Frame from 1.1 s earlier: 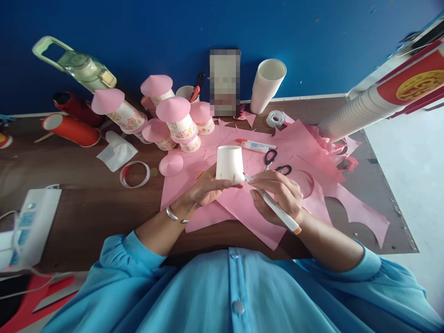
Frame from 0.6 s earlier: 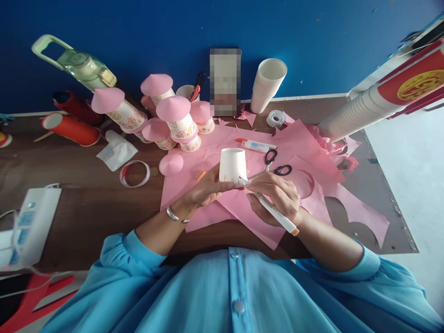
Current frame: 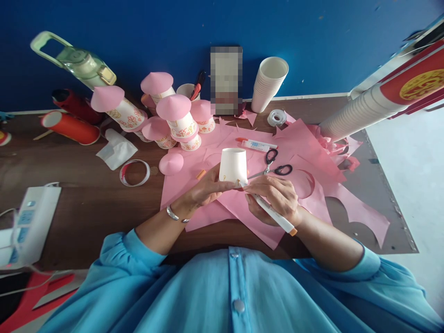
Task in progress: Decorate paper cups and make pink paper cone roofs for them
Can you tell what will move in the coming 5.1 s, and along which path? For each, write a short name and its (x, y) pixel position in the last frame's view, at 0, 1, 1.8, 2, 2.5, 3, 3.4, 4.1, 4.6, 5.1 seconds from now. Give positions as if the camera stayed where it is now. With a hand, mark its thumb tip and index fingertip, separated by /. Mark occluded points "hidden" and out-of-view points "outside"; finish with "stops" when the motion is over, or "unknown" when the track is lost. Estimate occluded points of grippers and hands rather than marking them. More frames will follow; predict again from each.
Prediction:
left hand: (242, 186)/(243, 175) (242, 187)/(242, 179) (234, 178)/(238, 167) (235, 180)/(240, 166) (238, 182)/(240, 168) (239, 183)/(240, 169) (240, 184)/(240, 171) (240, 184)/(240, 171) (239, 183)/(240, 168) (235, 180)/(241, 168)
right hand: (250, 191)/(243, 192) (250, 190)/(243, 190) (254, 187)/(249, 184) (250, 190)/(245, 187) (251, 191)/(244, 190) (249, 191)/(243, 191) (249, 191)/(243, 190) (250, 189)/(243, 189) (252, 192)/(244, 192) (250, 187)/(246, 185)

